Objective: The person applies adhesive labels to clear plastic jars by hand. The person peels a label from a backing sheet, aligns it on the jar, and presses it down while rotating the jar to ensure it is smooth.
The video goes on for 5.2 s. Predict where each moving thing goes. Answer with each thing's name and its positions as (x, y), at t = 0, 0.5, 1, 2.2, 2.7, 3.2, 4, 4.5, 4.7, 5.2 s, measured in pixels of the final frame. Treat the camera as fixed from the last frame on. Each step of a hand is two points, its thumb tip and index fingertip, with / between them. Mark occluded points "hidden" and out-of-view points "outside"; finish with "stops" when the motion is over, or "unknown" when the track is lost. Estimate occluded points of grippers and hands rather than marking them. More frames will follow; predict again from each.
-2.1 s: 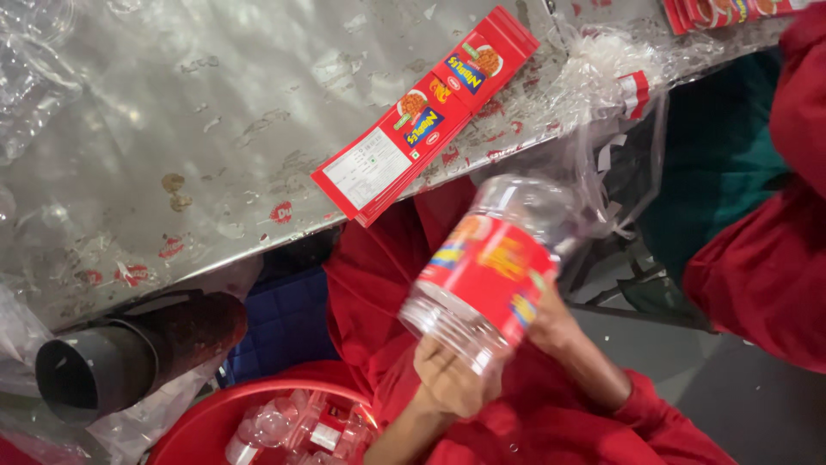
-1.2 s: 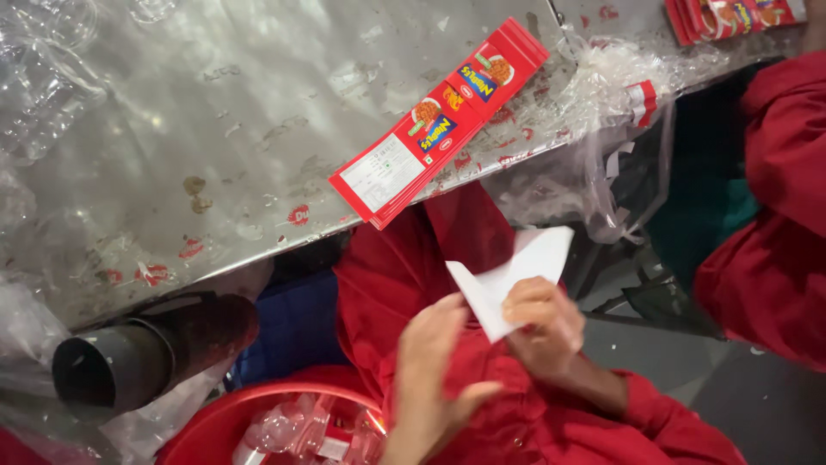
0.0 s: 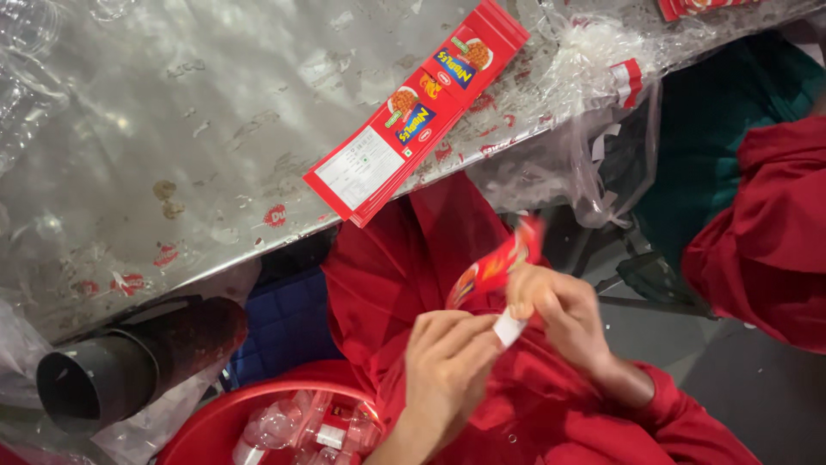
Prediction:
red noodles label: (501, 274) (501, 292) (443, 248) (461, 263) (473, 272) (457, 267) (512, 255) (650, 222) (657, 218) (714, 260)
clear plastic jar: hidden hidden hidden hidden hidden hidden hidden outside outside (283, 47)
white backing strip: hidden hidden (611, 314) (548, 301) (517, 286) (549, 262) hidden hidden hidden hidden
left hand: (503, 353)/(502, 348) (500, 353)/(499, 352) (461, 344)/(465, 324) (482, 331)/(482, 314) (486, 318)/(484, 309) (476, 318)/(477, 308) (439, 319)/(437, 284) outside (344, 4)/outside (322, 92)/(317, 86)
right hand: (531, 310)/(518, 310) (502, 345)/(508, 328) (590, 292)/(576, 284) (500, 323)/(507, 302) (500, 294)/(481, 289) (564, 240)/(552, 272) (566, 276)/(569, 262) (704, 205)/(693, 196) (711, 210)/(698, 203) (730, 250)/(732, 239)

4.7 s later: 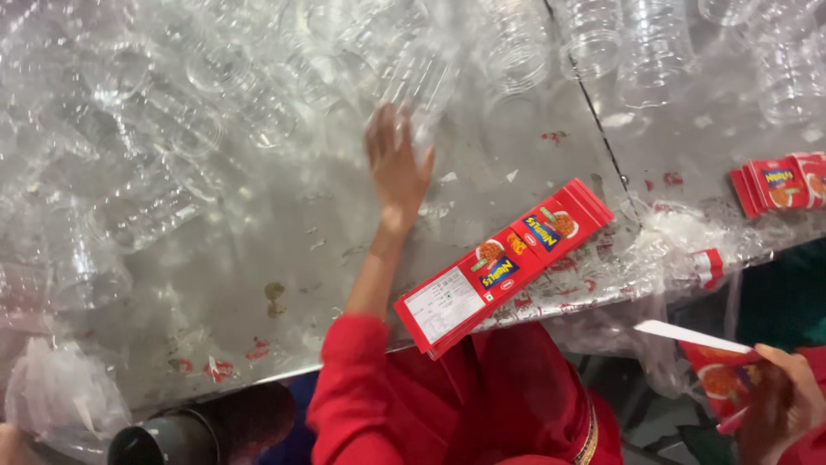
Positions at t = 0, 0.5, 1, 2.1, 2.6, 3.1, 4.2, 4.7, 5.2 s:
red noodles label: (716, 368) (782, 429) outside (529, 406) (502, 401) hidden hidden hidden hidden
clear plastic jar: (416, 84) (386, 181) outside (551, 394) (497, 409) hidden hidden hidden hidden
red noodles label: (506, 261) (506, 261) (506, 261) (506, 261) (506, 261) (474, 261) (494, 443) (492, 436) (516, 420)
left hand: (434, 144)/(403, 101) (408, 215)/(405, 209) outside outside/(478, 408) outside/(467, 410) outside/(347, 427) (482, 441)/(477, 429) outside/(508, 453) outside
right hand: (776, 371)/(762, 360) (802, 421)/(803, 409) outside outside/(624, 461) (530, 445)/(552, 413) (449, 316)/(438, 288) (508, 461)/(508, 420) (548, 448)/(570, 415) outside

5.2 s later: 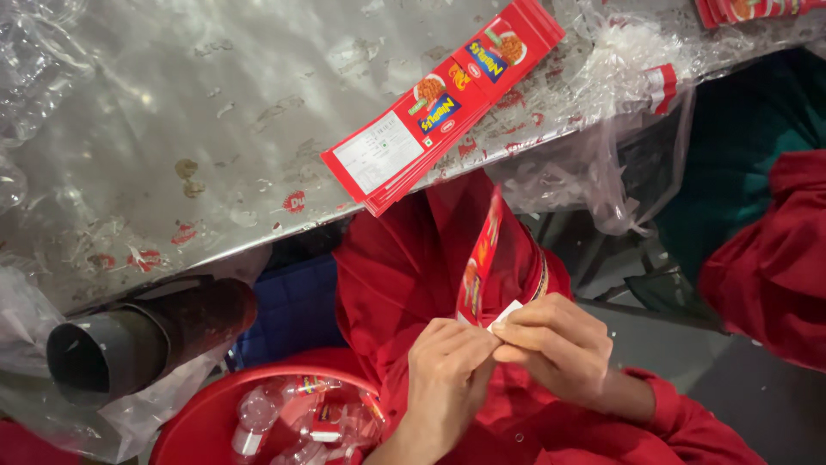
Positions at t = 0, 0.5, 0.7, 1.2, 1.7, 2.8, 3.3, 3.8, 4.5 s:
red noodles label: (481, 269) (477, 254) (396, 301) (491, 264) (493, 259) (481, 275) (550, 306) (635, 343) (740, 389)
clear plastic jar: hidden hidden hidden hidden hidden hidden hidden outside (524, 375)
white backing strip: hidden hidden hidden (556, 317) (563, 270) hidden hidden hidden hidden
left hand: (496, 349)/(493, 346) (474, 378)/(483, 364) (373, 377)/(344, 337) (498, 334)/(492, 322) (498, 317)/(498, 315) (480, 322)/(482, 313) (512, 346)/(526, 309) outside (490, 363)/(478, 354)
right hand: (500, 342)/(506, 325) (528, 339)/(535, 293) (498, 269)/(499, 260) (510, 321)/(516, 301) (558, 261)/(535, 270) (627, 167)/(639, 142) (586, 302)/(584, 289) unknown

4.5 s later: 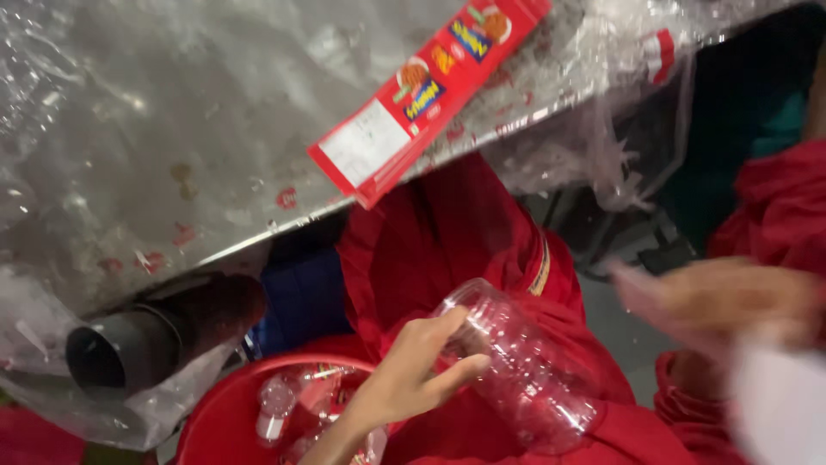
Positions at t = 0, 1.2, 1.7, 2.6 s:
red noodles label: (749, 375) (511, 270) (493, 253) hidden
clear plastic jar: (519, 364) (526, 249) (496, 253) hidden
red noodles label: (429, 88) (429, 88) (429, 88) (443, 295)
left hand: (484, 352)/(471, 342) (497, 330)/(451, 272) (488, 327)/(443, 254) (476, 375)/(430, 319)
right hand: (700, 292)/(730, 260) (615, 345)/(644, 317) (510, 297)/(530, 280) (450, 311)/(468, 300)

